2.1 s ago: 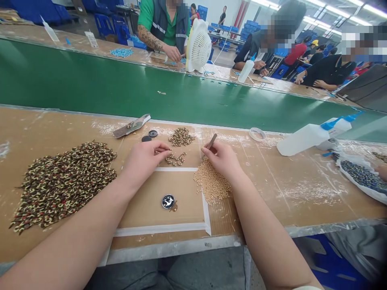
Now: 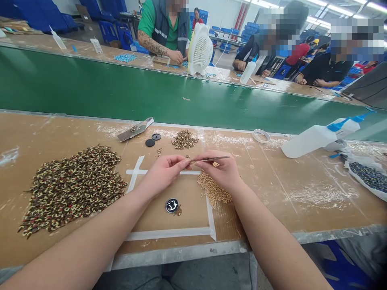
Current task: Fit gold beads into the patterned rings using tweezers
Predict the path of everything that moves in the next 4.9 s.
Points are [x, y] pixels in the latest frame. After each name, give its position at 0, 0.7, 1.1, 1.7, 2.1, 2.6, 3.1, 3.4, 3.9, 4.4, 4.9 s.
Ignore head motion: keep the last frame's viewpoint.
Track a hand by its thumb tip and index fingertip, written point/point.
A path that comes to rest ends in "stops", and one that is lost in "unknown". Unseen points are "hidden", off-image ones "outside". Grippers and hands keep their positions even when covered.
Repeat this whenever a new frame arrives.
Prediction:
metal tweezers: [210, 160] [212, 156] [213, 153] [214, 154] [208, 168] [210, 170] [207, 165] [213, 156] [213, 157] [214, 159] [216, 157]
right hand: [196, 163]/[193, 162] [198, 160]/[196, 159] [202, 156]/[199, 155] [201, 156]/[199, 156] [196, 170]/[193, 166] [195, 169]/[192, 167] [195, 167]/[192, 165] [198, 160]/[196, 161] stops

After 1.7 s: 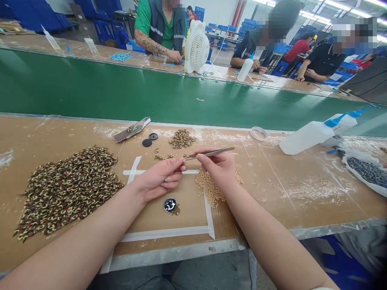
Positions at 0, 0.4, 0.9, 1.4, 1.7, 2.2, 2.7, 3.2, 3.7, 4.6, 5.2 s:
metal tweezers: [210, 153] [204, 167] [207, 169] [203, 164] [210, 155] [209, 156] [210, 158] [212, 156] stops
small patterned ring: [184, 160] [184, 160] [184, 160] [184, 160] [185, 159] [183, 158] [184, 159] [183, 159] [184, 160] [186, 158] [165, 148]
left hand: [185, 159]/[184, 167] [183, 159]/[182, 166] [183, 159]/[182, 165] [182, 159]/[181, 165] [184, 160]/[183, 166] [183, 158]/[183, 166] [184, 159]/[183, 166] [183, 159]/[181, 166] [184, 160]/[182, 166] [186, 161]/[183, 166] [163, 150]/[162, 152]
right hand: [197, 155]/[195, 156] [192, 169]/[189, 165] [191, 168]/[188, 167] [191, 167]/[188, 164] [195, 159]/[192, 160] [194, 158]/[192, 157] [195, 160]/[191, 159] [197, 159]/[193, 158] [194, 160]/[192, 160] [195, 158]/[194, 160] [197, 157]/[193, 161]

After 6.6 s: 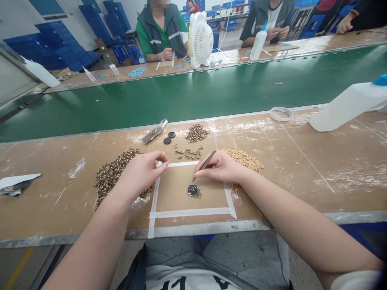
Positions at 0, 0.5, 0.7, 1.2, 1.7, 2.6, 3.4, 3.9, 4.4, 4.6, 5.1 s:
metal tweezers: [205, 164] [200, 170] [201, 170] [200, 171] [217, 138] [219, 138] [217, 139] [217, 140] [216, 139] stops
left hand: [164, 166]/[163, 167] [203, 155]/[203, 155] [202, 153]/[201, 151] [202, 153]/[201, 151] [204, 154]/[201, 150] [204, 153]/[198, 149] [203, 152]/[198, 149] [203, 153]/[196, 149] [203, 153]/[195, 150] [202, 153]/[195, 150] [200, 150]/[192, 150]
right hand: [196, 177]/[195, 179] [193, 184]/[196, 185] [193, 183]/[196, 185] [193, 184]/[196, 186] [209, 140]/[210, 145] [207, 140]/[209, 144] [207, 141]/[207, 144] [206, 142]/[207, 145] [206, 143]/[206, 146] [205, 142]/[205, 147] [202, 142]/[203, 147]

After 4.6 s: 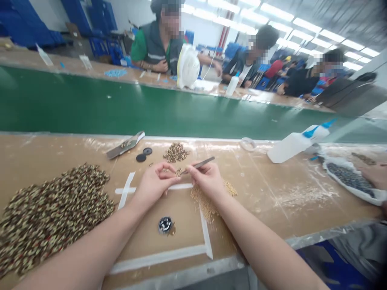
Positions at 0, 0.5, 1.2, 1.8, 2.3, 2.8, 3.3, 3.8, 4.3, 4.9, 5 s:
metal tweezers: [198, 166] [197, 163] [194, 162] [205, 159] [207, 158] [208, 155] [205, 157] [200, 159] [200, 172] [203, 167] [203, 167]
small patterned ring: [179, 172] [179, 171] [179, 172] [180, 170] [172, 166] [157, 165] hidden hidden hidden hidden hidden
small patterned ring: hidden hidden hidden hidden hidden hidden hidden [174, 169] [183, 178] stops
left hand: [183, 177]/[175, 173] [182, 174]/[172, 172] [185, 175]/[174, 169] [182, 173]/[178, 167] [174, 168]/[170, 162] [160, 164]/[156, 162] [163, 165]/[161, 163] [174, 171]/[173, 172] [184, 179]/[183, 187] stops
right hand: [188, 166]/[187, 171] [185, 166]/[185, 170] [185, 164]/[185, 167] [196, 158]/[192, 162] [197, 158]/[194, 162] [200, 155]/[198, 158] [199, 162]/[207, 171] [195, 166]/[200, 174] [191, 177]/[190, 184] [193, 169]/[191, 174] [194, 169]/[190, 174]

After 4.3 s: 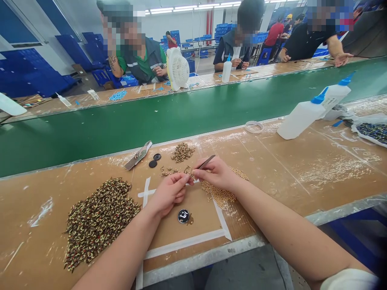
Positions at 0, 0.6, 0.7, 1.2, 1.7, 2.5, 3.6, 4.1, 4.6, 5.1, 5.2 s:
metal tweezers: [202, 166] [203, 161] [203, 161] [202, 162] [203, 163] [203, 163] [205, 162] [200, 169] [195, 176] [187, 192] [187, 191]
left hand: [189, 175]/[192, 183] [188, 175]/[190, 180] [189, 175]/[190, 181] [190, 176]/[191, 183] [190, 177]/[192, 184] [190, 177]/[192, 184] [185, 171]/[193, 175] [134, 202]/[135, 203] [147, 199]/[144, 202] [188, 169]/[189, 167] [187, 169]/[187, 168]
right hand: [194, 172]/[195, 179] [194, 165]/[194, 170] [194, 165]/[194, 170] [194, 166]/[194, 172] [193, 167]/[196, 176] [195, 167]/[195, 174] [196, 166]/[197, 176] [192, 174]/[193, 182] [187, 183]/[191, 192] [180, 204]/[189, 209] [180, 203]/[189, 208]

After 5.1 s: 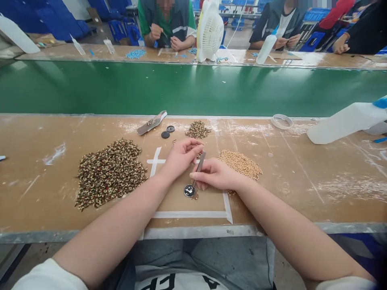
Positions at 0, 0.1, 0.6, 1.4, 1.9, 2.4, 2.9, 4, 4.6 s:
metal tweezers: [199, 168] [199, 168] [198, 170] [225, 138] [223, 140] [222, 140] [222, 140] [222, 139] [233, 133]
small patterned ring: hidden hidden [203, 149] [207, 152] [205, 151] [204, 151] [204, 151] [205, 152] [195, 146]
left hand: [204, 146]/[203, 145] [202, 146]/[201, 146] [204, 149]/[200, 145] [209, 154]/[206, 150] [208, 153]/[205, 146] [208, 152]/[205, 146] [207, 153]/[204, 148] [208, 154]/[204, 149] [196, 146]/[194, 147]
right hand: [190, 178]/[197, 185] [190, 177]/[196, 184] [189, 180]/[194, 185] [221, 135]/[218, 144] [218, 136]/[214, 144] [216, 137]/[213, 146] [213, 138]/[212, 147] [213, 138]/[212, 147] [222, 134]/[220, 144]

